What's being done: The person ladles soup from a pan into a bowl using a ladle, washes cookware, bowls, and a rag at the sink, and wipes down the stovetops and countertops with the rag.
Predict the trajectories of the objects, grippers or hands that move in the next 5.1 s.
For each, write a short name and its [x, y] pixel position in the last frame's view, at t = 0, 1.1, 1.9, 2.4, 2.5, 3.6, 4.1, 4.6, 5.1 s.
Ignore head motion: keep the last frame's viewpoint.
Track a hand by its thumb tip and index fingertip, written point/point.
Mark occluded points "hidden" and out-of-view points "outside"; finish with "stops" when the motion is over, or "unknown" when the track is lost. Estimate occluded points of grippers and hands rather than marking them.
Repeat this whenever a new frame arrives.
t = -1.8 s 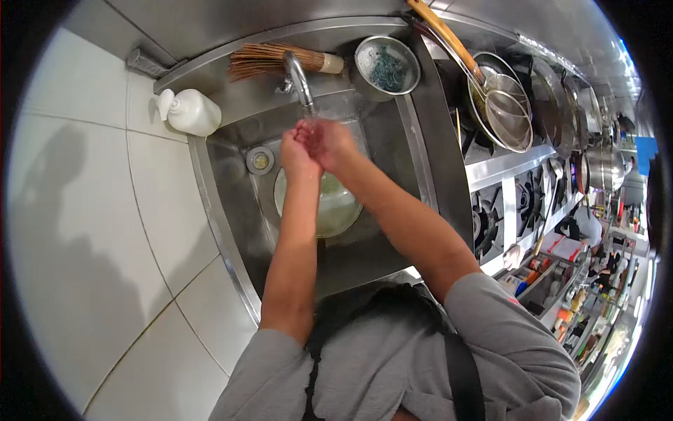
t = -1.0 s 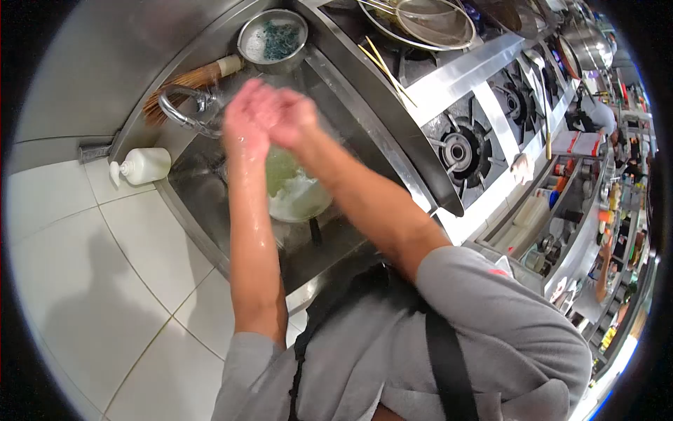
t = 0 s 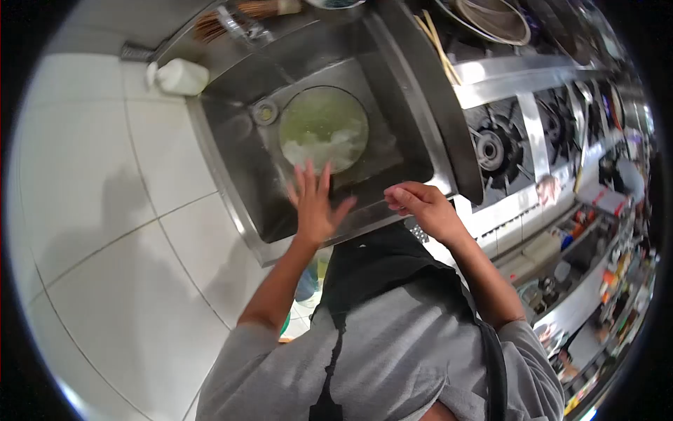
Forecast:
steel ladle with wooden handle: [585, 135] [585, 135] [585, 135] [585, 135] [585, 135] [586, 134] [566, 143] [560, 146] [560, 146]
pink rag: [548, 189] [548, 189] [548, 189] [548, 189] [548, 189] [548, 189] [548, 189] [594, 194] [585, 149]
left hand: [351, 200]/[326, 165] [268, 44]/[251, 33] [383, 281]/[380, 281] [395, 296]/[385, 295] [411, 301]/[406, 292] [463, 293]/[455, 278] [560, 218]/[556, 199] [606, 206]/[609, 190] [511, 259]/[502, 256]
right hand: [397, 191]/[388, 196] [344, 190]/[345, 183] [566, 395]/[546, 382] outside/[549, 420] [552, 393]/[566, 374] [575, 175]/[580, 169] [576, 198]/[577, 190] [609, 190]/[603, 184] [588, 159]/[591, 149]

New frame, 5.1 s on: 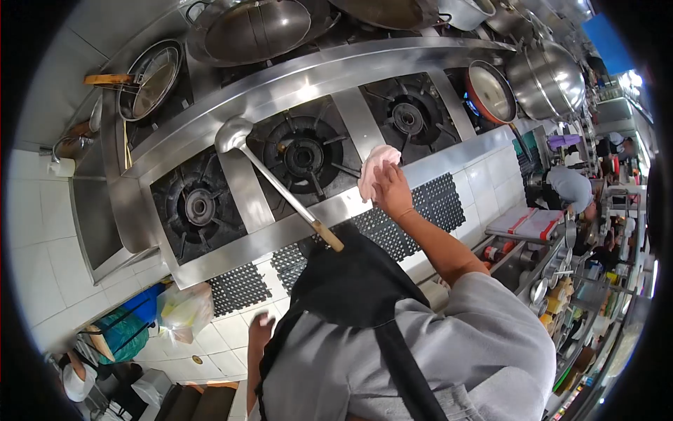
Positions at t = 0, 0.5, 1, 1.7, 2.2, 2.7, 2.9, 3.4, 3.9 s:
steel ladle with wooden handle: [276, 184] [276, 184] [276, 184] [281, 187] [261, 203] [234, 326] [240, 343] [255, 354] [247, 326]
pink rag: [376, 171] [318, 97] [426, 68] [377, 191] [334, 210] [227, 138] [191, 155] [168, 253] [249, 249]
left hand: [274, 319]/[267, 315] [307, 299]/[302, 302] [335, 295]/[327, 301] [320, 234]/[321, 236] [318, 254]/[320, 265] [317, 352]/[323, 363] [320, 354]/[328, 365] [330, 356]/[335, 363] [323, 341]/[329, 349]
right hand: [377, 185]/[377, 167] [321, 99]/[318, 90] [420, 68]/[423, 67] [395, 199]/[389, 190] [351, 222]/[338, 217] [222, 140]/[221, 131] [183, 157]/[183, 148] [171, 266]/[170, 264] [255, 266]/[245, 264]

